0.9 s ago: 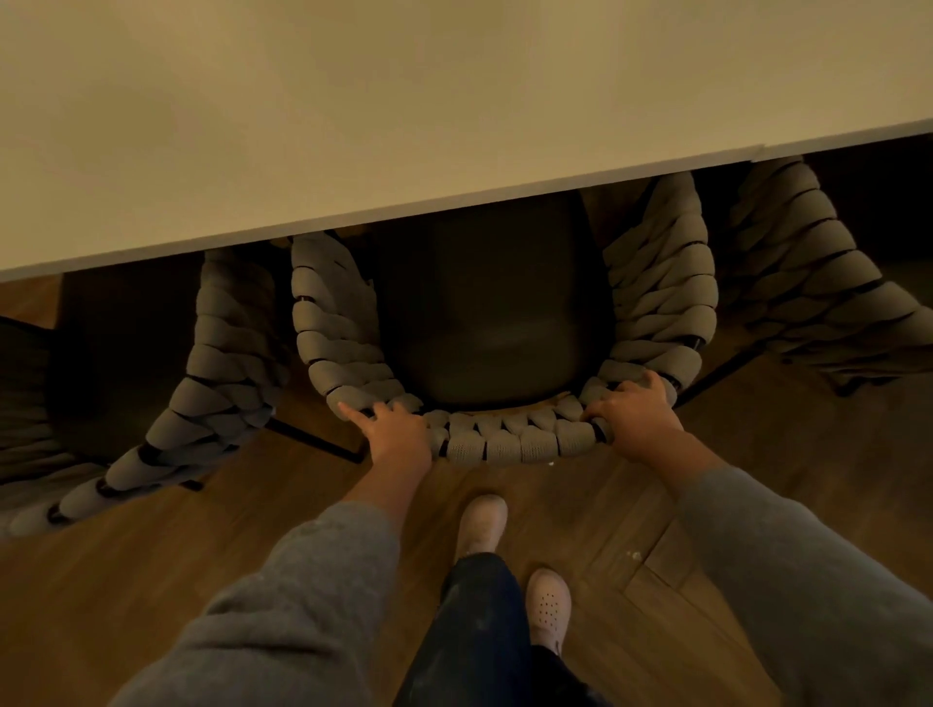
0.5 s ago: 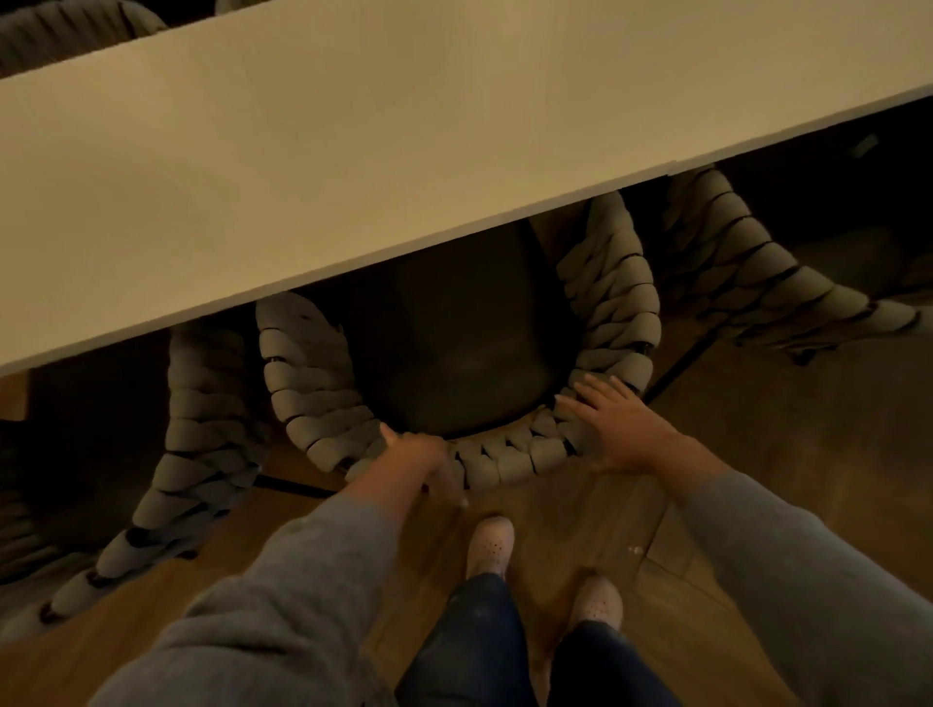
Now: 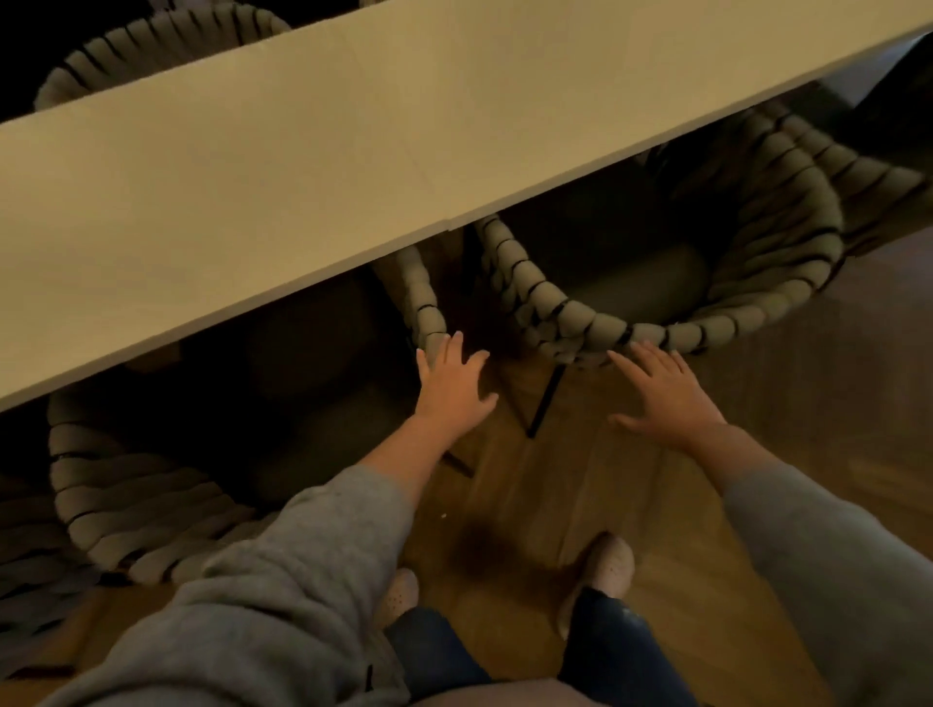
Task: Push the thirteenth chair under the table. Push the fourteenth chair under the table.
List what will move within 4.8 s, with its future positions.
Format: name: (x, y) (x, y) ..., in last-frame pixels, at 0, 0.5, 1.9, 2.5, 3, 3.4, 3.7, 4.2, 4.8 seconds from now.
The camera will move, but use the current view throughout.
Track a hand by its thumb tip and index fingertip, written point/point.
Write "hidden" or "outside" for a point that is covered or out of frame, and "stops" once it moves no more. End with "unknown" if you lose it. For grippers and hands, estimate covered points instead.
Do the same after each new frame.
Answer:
grey woven chair with dark brown seat: (641, 248) (641, 248) (640, 274) (629, 270) (613, 273) stops
grey woven chair with green seat: (867, 146) (867, 146) (867, 146) (867, 146) (867, 146) (867, 146) (892, 140) (896, 151) (910, 160)
left hand: (497, 390)/(485, 347) (677, 360)/(654, 309) (695, 367)/(688, 344) (664, 346)/(658, 327) (767, 279)/(721, 264) (907, 178)/(893, 150) (927, 207)/(900, 189) outside/(930, 200) outside
right hand: (608, 414)/(612, 346) (800, 354)/(785, 287) (807, 299)/(781, 299) (779, 288)/(760, 287) (804, 264)/(764, 231) outside/(925, 156) outside outside outside

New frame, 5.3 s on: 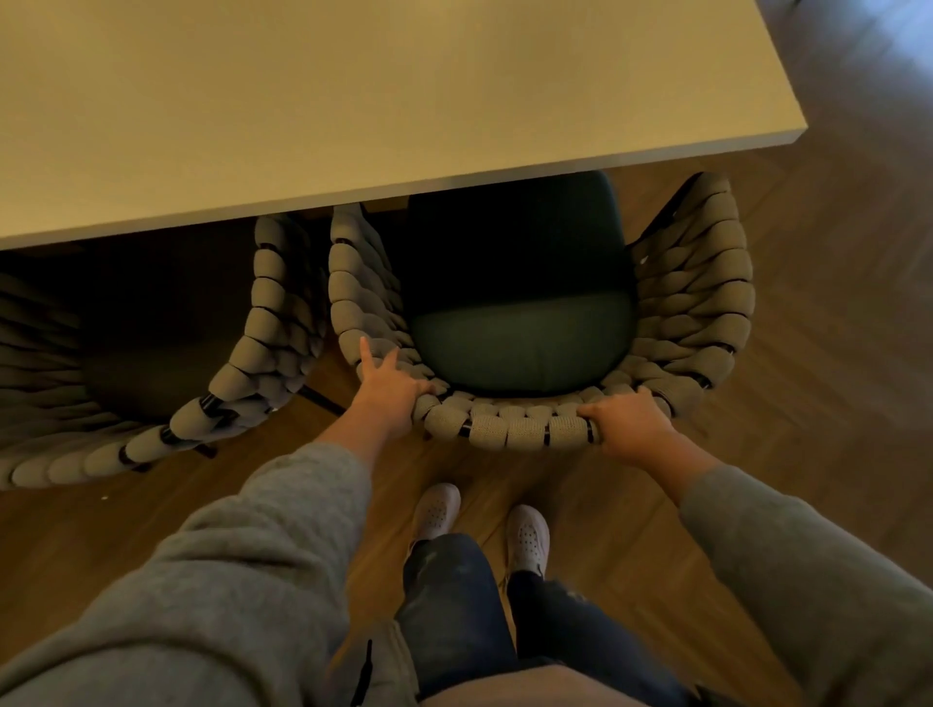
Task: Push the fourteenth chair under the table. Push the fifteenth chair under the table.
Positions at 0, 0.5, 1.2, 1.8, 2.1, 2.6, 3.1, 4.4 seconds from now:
grey woven chair with dark brown seat: (160, 350) (160, 350) (160, 350) (160, 350) (160, 350) (160, 350) (170, 344) (189, 342)
grey woven chair with green seat: (532, 303) (538, 298) (533, 296) (536, 296) (541, 297) (558, 288) stops
left hand: (412, 409)/(438, 378) (441, 396)/(463, 368) (443, 397)/(463, 366) (443, 396)/(464, 368) (449, 404)/(459, 362) (227, 443)/(192, 376) (29, 471)/(50, 428) (46, 463)/(70, 436)
right hand: (592, 432)/(576, 421) (616, 402)/(595, 386) (618, 397)/(598, 384) (619, 396)/(594, 379) (613, 428)/(588, 384) (305, 423)/(276, 348) (201, 427)/(197, 411) (203, 421)/(199, 410)

